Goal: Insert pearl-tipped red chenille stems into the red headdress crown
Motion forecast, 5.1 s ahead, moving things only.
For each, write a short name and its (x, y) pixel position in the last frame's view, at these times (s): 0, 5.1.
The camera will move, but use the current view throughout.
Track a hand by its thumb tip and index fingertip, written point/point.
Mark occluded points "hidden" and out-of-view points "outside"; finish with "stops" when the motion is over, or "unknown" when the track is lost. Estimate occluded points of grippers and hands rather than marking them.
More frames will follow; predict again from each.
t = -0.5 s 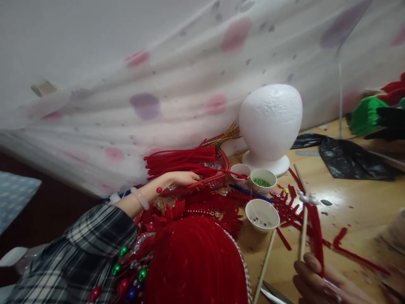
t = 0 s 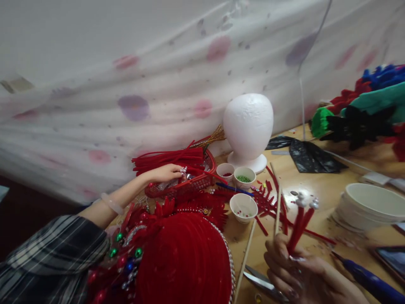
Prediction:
left hand: (185, 177)/(183, 180) outside

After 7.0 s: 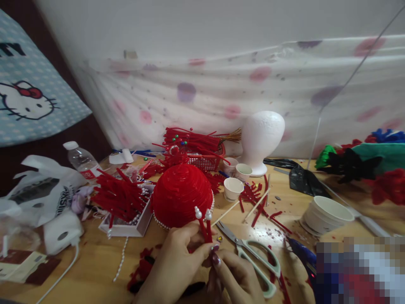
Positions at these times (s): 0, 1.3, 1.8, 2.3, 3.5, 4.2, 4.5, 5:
pearl-tipped red chenille stems: (206, 229) (207, 247) (205, 250) (201, 248) (169, 170) (169, 154) stops
left hand: (216, 244)/(217, 236) (211, 246)/(220, 240) (205, 246)/(214, 245) (201, 248)/(211, 245) (175, 171)/(177, 171) (173, 161)/(169, 160) (173, 162)/(171, 162) (174, 163)/(162, 159)
right hand: (212, 254)/(203, 274) (210, 249)/(206, 271) (204, 250)/(201, 270) (201, 253)/(196, 274) (188, 192)/(190, 221) (175, 177)/(167, 170) (176, 176)/(168, 169) (177, 173)/(170, 169)

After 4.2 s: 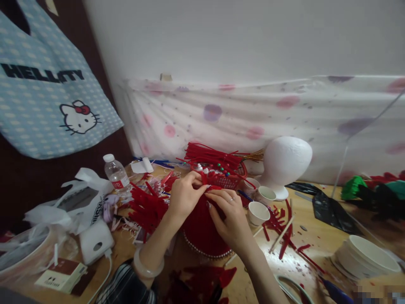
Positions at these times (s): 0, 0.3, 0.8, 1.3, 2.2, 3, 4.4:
left hand: (206, 185)/(204, 184) (206, 186)/(205, 186) (206, 186)/(195, 181) (207, 186)/(199, 174) (192, 192)/(200, 181) (198, 200)/(197, 194) (190, 187)/(194, 182)
right hand: (212, 204)/(204, 196) (213, 203)/(205, 195) (213, 200)/(207, 196) (215, 201)/(209, 195) (211, 198)/(206, 196) (210, 194)/(206, 192) (213, 195)/(207, 189)

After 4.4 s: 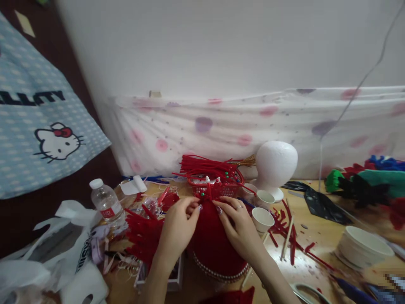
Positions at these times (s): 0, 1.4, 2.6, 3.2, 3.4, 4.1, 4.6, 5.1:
pearl-tipped red chenille stems: (209, 190) (231, 201) (222, 193) (230, 191) (233, 190) stops
left hand: (195, 205)/(198, 199) (223, 194)/(225, 189) (200, 217)/(195, 206) (228, 192)/(233, 181) (229, 191)/(233, 187) (239, 169)/(237, 169) (228, 181)/(237, 172) (244, 180)/(239, 175)
right hand: (220, 211)/(212, 204) (239, 224)/(233, 222) (232, 213)/(230, 216) (231, 212)/(227, 214) (230, 211)/(224, 210) (224, 214)/(215, 207) (224, 213)/(216, 209) (222, 214)/(215, 211)

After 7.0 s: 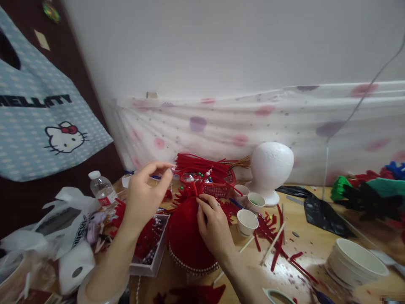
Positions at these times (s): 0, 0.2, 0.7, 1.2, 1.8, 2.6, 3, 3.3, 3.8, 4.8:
pearl-tipped red chenille stems: (198, 185) (199, 185) (210, 201) (208, 234) (187, 222) (200, 241) (190, 237) (188, 234) (188, 229) (198, 189)
left hand: (176, 168)/(178, 165) (193, 180)/(196, 176) (215, 229)/(228, 230) (199, 240)/(214, 222) (202, 211)/(211, 205) (206, 220)/(213, 210) (203, 214)/(208, 209) (203, 212)/(208, 210) (202, 206)/(206, 205) (198, 191)/(198, 193)
right hand: (202, 208)/(193, 200) (202, 206)/(193, 200) (206, 206)/(202, 202) (209, 210)/(206, 220) (209, 214)/(207, 222) (219, 209)/(210, 212) (216, 209)/(211, 222) (217, 209)/(220, 228) (216, 212)/(219, 227) (217, 201)/(203, 198)

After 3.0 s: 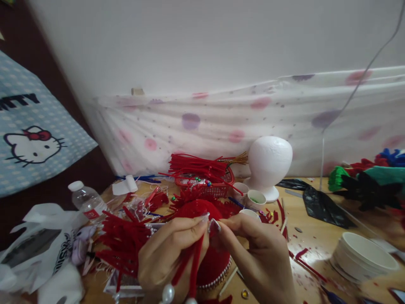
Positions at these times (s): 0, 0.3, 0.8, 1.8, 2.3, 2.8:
pearl-tipped red chenille stems: (189, 263) (186, 260) (186, 252) (195, 194) (195, 190) (199, 189)
left hand: (203, 230)/(209, 225) (202, 227)/(209, 226) (201, 220)/(206, 219) (195, 197)/(196, 199) (194, 196)/(193, 197) (198, 193)/(196, 195)
right hand: (218, 222)/(214, 239) (219, 222)/(224, 245) (219, 225)/(223, 243) (217, 206)/(201, 204) (209, 208)/(191, 207) (207, 209)/(193, 204)

